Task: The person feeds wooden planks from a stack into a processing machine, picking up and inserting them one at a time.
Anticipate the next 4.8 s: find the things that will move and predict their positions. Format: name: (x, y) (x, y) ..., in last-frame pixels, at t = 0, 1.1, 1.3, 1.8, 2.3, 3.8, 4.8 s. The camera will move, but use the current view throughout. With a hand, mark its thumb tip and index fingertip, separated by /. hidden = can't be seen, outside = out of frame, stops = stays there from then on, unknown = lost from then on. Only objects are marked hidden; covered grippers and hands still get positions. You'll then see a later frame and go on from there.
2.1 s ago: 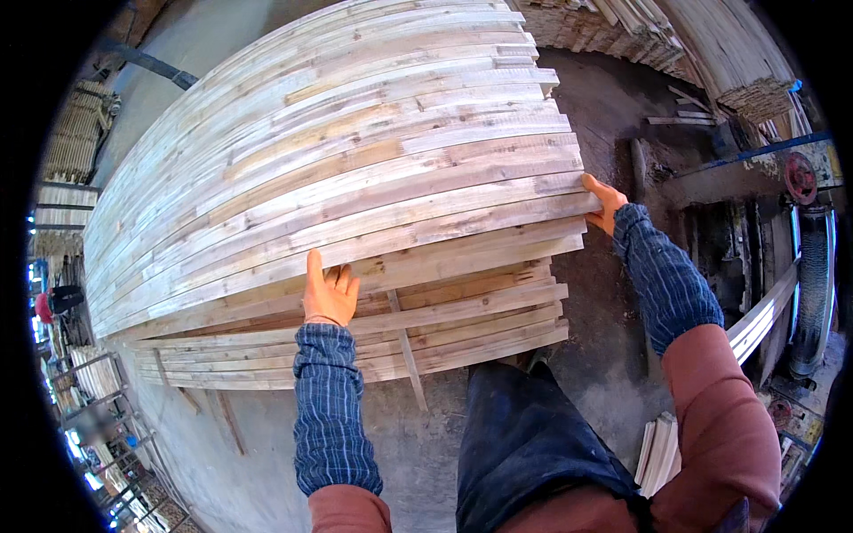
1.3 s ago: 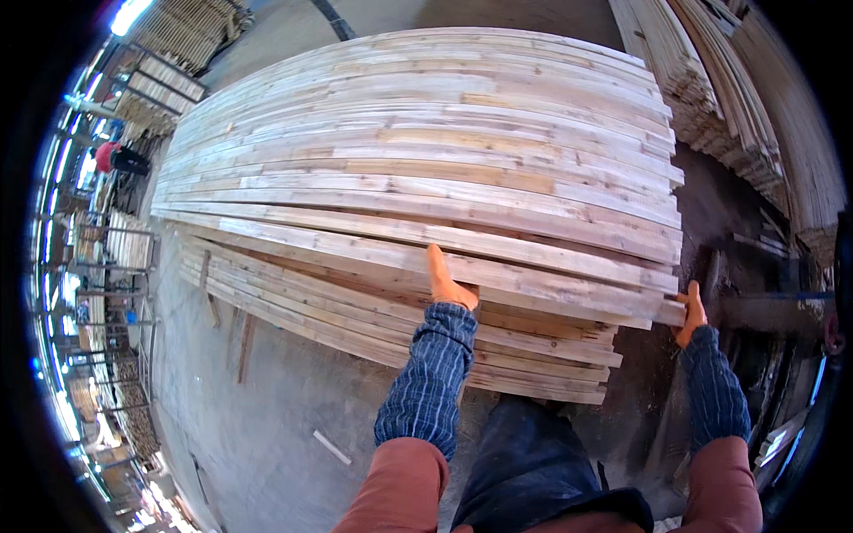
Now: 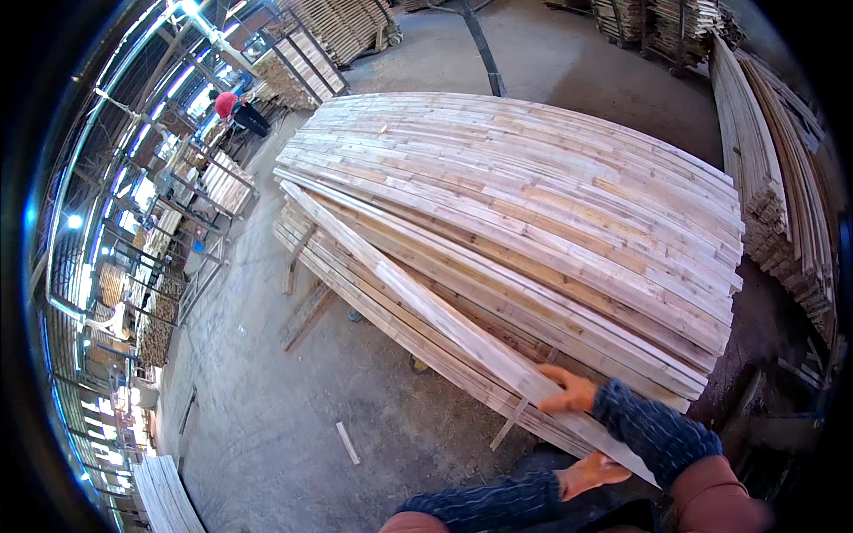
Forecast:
bundle of pale wooden planks: (446, 321) hidden hidden hidden hidden (748, 439) (748, 439)
bundle of pale wooden planks: (453, 253) (453, 253) (453, 253) (453, 253) (453, 253) (525, 281) (475, 326)
left hand: (619, 476)/(630, 460) (551, 468)/(577, 438) (617, 499)/(647, 468) outside/(663, 504) (623, 522)/(656, 484) (562, 405)/(556, 386) (471, 297)/(475, 301)
right hand: (543, 411)/(544, 371) outside/(712, 508) outside/(742, 508) outside/(715, 519) outside/(708, 508) (664, 376)/(673, 355) (652, 456)/(663, 429)

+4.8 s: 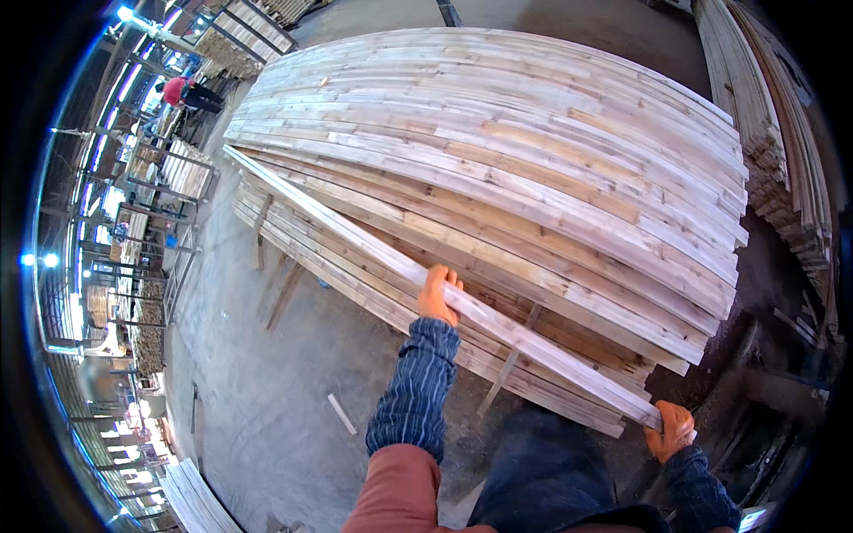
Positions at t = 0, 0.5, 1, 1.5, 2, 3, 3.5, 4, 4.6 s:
bundle of pale wooden planks: (446, 294) (447, 320) (496, 323) (514, 326) (459, 354) (672, 502) (710, 511) (715, 516) (685, 505)
left hand: (436, 265)/(443, 267) (463, 317)/(449, 327) (466, 305)/(461, 313) (469, 305)/(467, 312) (546, 440)/(541, 428) (472, 412)/(489, 384) (636, 474)/(662, 456) (624, 497)/(661, 484) (624, 513)/(667, 482)
right hand: (651, 435)/(663, 407) (636, 444)/(644, 420) (625, 410)/(632, 393) (586, 381)/(596, 365) (486, 397)/(487, 357) (656, 507)/(670, 471) (687, 506)/(726, 481) (696, 506)/(722, 478) (668, 515)/(688, 485)

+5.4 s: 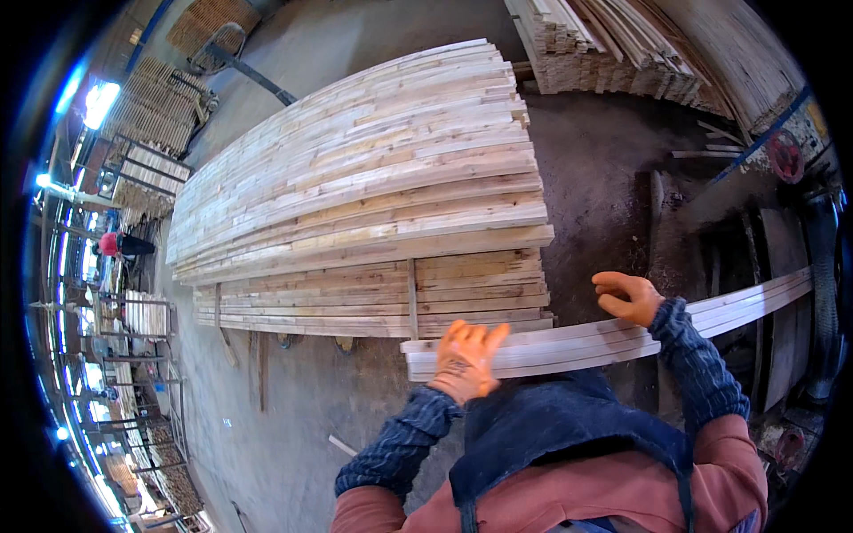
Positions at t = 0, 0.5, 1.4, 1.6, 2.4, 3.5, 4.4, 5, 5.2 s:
bundle of pale wooden planks: (613, 341) (667, 343) hidden hidden hidden hidden hidden hidden hidden
bundle of pale wooden planks: (373, 252) (373, 252) (405, 264) (404, 282) (394, 295) (417, 318) (652, 300) (653, 303) (621, 299)
left hand: (495, 381)/(503, 329) (440, 300)/(449, 298) (417, 267)/(429, 260) (416, 291)/(431, 283) (382, 291)/(401, 293) (364, 334)/(383, 304) (553, 325)/(566, 269) (447, 320)/(459, 282) (474, 327)/(476, 279)
right hand: (605, 304)/(599, 279) (545, 277)/(550, 253) (588, 236)/(585, 242) (575, 285)/(574, 265) (571, 294)/(581, 299) (556, 353)/(547, 316) (631, 326)/(632, 269) (671, 325)/(674, 273) (670, 319)/(679, 268)

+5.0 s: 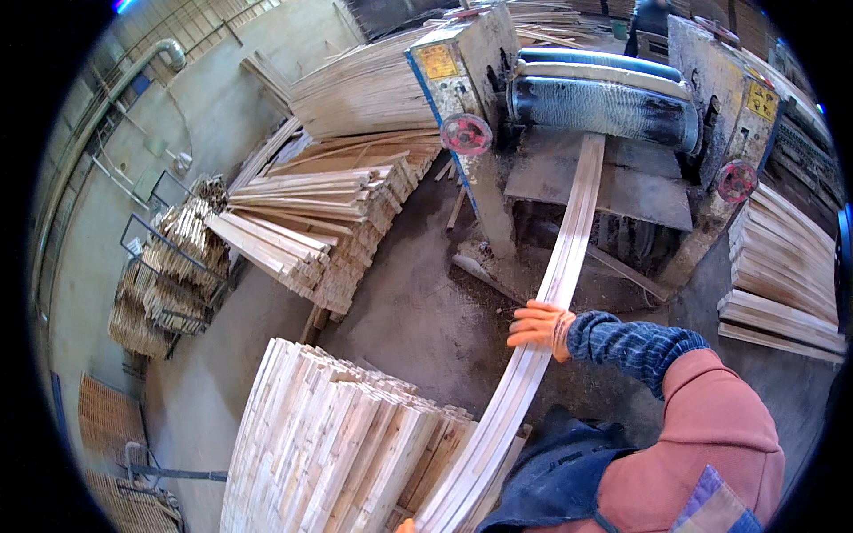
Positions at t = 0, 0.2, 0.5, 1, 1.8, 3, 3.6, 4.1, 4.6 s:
bundle of pale wooden planks: (521, 377) (506, 402) (508, 454) (508, 457) (571, 372) hidden hidden hidden hidden
bundle of pale wooden planks: (373, 522) (373, 522) (373, 522) (373, 522) (373, 522) (388, 509) (384, 517) outside outside
left hand: outside/(412, 518) (460, 519)/(423, 502) (504, 493)/(460, 471) outside (395, 531)/(400, 527) (351, 529)/(364, 529) (353, 528)/(365, 530) (360, 528)/(366, 528) outside
right hand: (558, 353)/(509, 341) (550, 356)/(506, 336) (533, 434)/(479, 445) (532, 408)/(491, 405) (429, 404)/(428, 376) (493, 408)/(505, 403) (459, 389)/(456, 378) (446, 375)/(445, 360) (480, 372)/(481, 360)

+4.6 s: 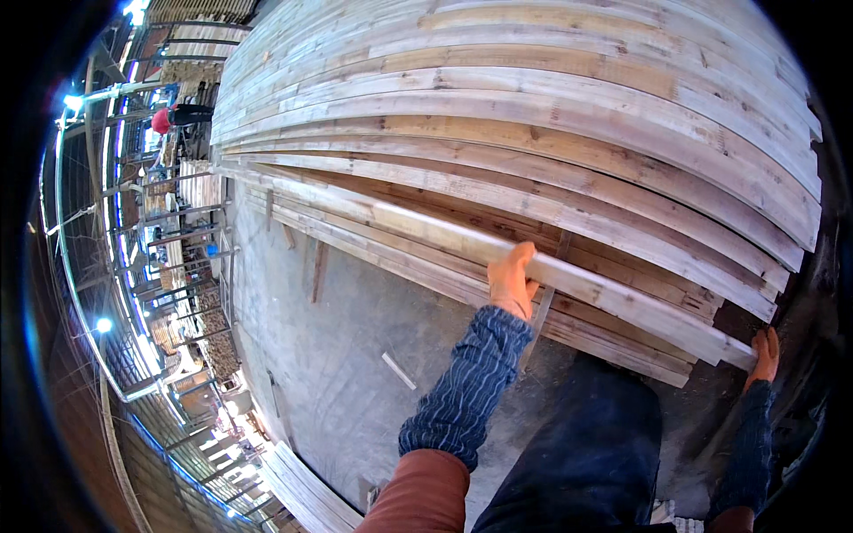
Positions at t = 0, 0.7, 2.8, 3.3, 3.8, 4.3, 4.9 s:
bundle of pale wooden planks: (486, 249) (528, 281) (548, 368) (736, 524) hidden hidden (683, 522)
left hand: (524, 244)/(525, 244) (505, 257)/(507, 260) (419, 289)/(422, 253) (527, 408)/(560, 366) (697, 512)/(737, 491) (665, 527)/(700, 520) (660, 513)/(704, 477)
right hand: (765, 334)/(771, 325) (718, 353)/(728, 345) (735, 486)/(748, 458) unknown

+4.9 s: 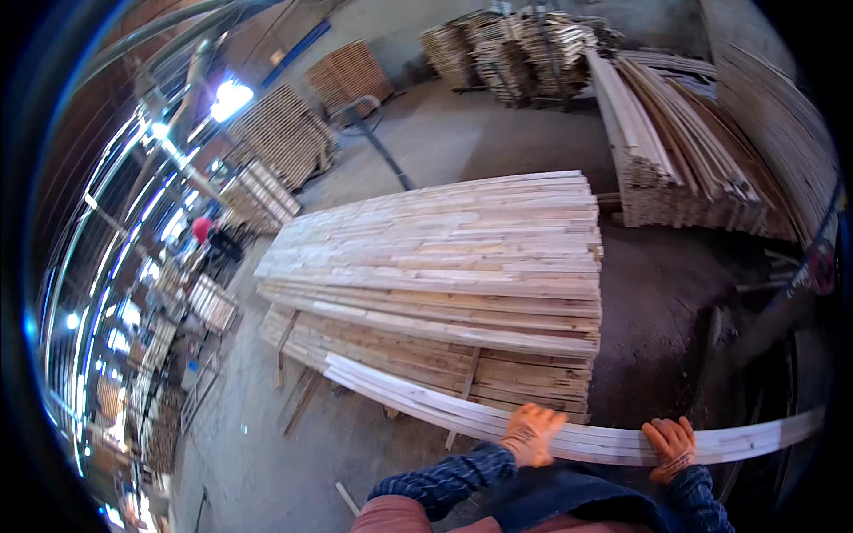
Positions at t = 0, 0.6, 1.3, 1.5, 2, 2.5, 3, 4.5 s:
bundle of pale wooden planks: (560, 437) (581, 427) (633, 442) (633, 442) (633, 442) hidden hidden hidden
bundle of pale wooden planks: (433, 332) (433, 332) (433, 332) (433, 332) (469, 327) (436, 339) (374, 347) (459, 367)
left hand: (550, 459)/(564, 415) (473, 421)/(481, 380) (492, 362)/(500, 355) (454, 352)/(463, 359) (444, 326)/(451, 333) (439, 349)/(442, 353) (513, 447)/(525, 439) (540, 408)/(555, 381)
right hand: (655, 473)/(647, 431) (715, 459)/(725, 406) (605, 369)/(619, 354) (597, 363)/(619, 350) (606, 350)/(620, 346) (597, 391)/(604, 381) (425, 397)/(435, 387) (681, 418)/(685, 390)

